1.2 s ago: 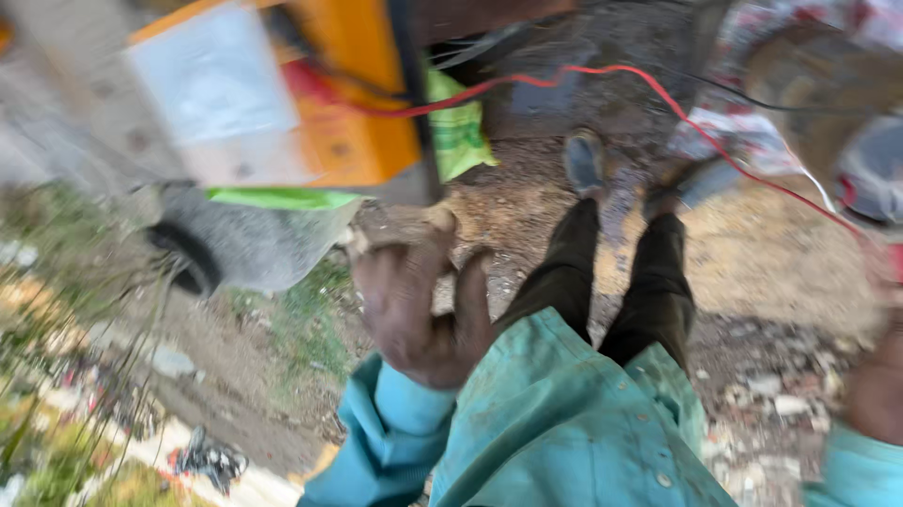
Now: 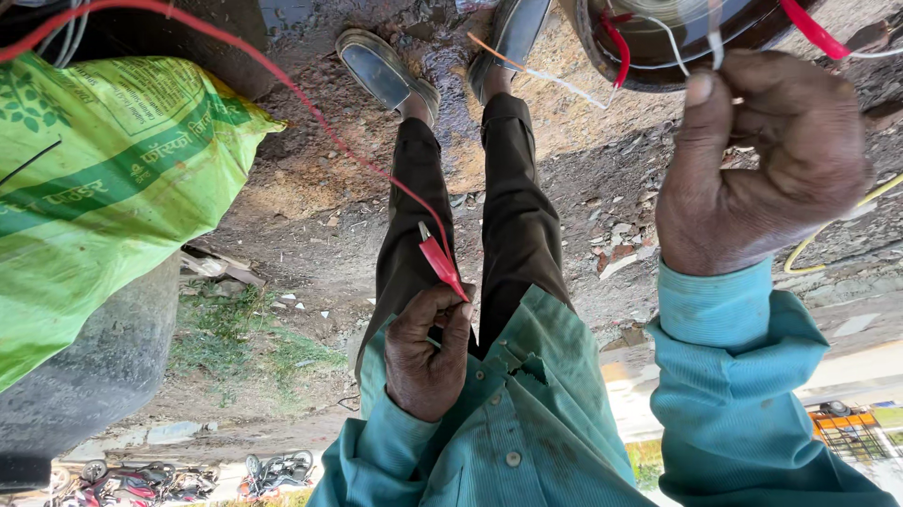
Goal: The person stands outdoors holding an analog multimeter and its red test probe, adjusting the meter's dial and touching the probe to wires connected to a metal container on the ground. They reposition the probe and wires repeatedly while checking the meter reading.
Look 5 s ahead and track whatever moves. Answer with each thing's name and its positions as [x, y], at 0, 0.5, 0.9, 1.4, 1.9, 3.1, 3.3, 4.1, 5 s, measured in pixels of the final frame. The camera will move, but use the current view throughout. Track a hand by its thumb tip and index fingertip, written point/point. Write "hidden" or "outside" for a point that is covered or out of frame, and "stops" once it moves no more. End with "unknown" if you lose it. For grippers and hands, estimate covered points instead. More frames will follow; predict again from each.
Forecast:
red test lead with alligator clip: [439, 262] [436, 252] [418, 241] [193, 20] outside [359, 320] hidden outside outside
white wire with stripped end: [683, 65] [683, 80] [689, 72] [654, 71] [653, 77] outside stops
left hand: [468, 308]/[470, 295] [465, 298]/[465, 287] [451, 288]/[451, 277] [347, 134]/[311, 127] outside [314, 445]/[244, 503] outside outside outside
right hand: [705, 89]/[728, 75] [750, 77]/[744, 55] [750, 93]/[746, 65] [685, 117]/[698, 113] [665, 137]/[680, 133] [656, 276]/[650, 238] [674, 288]/[674, 252] [688, 407]/[532, 345] outside

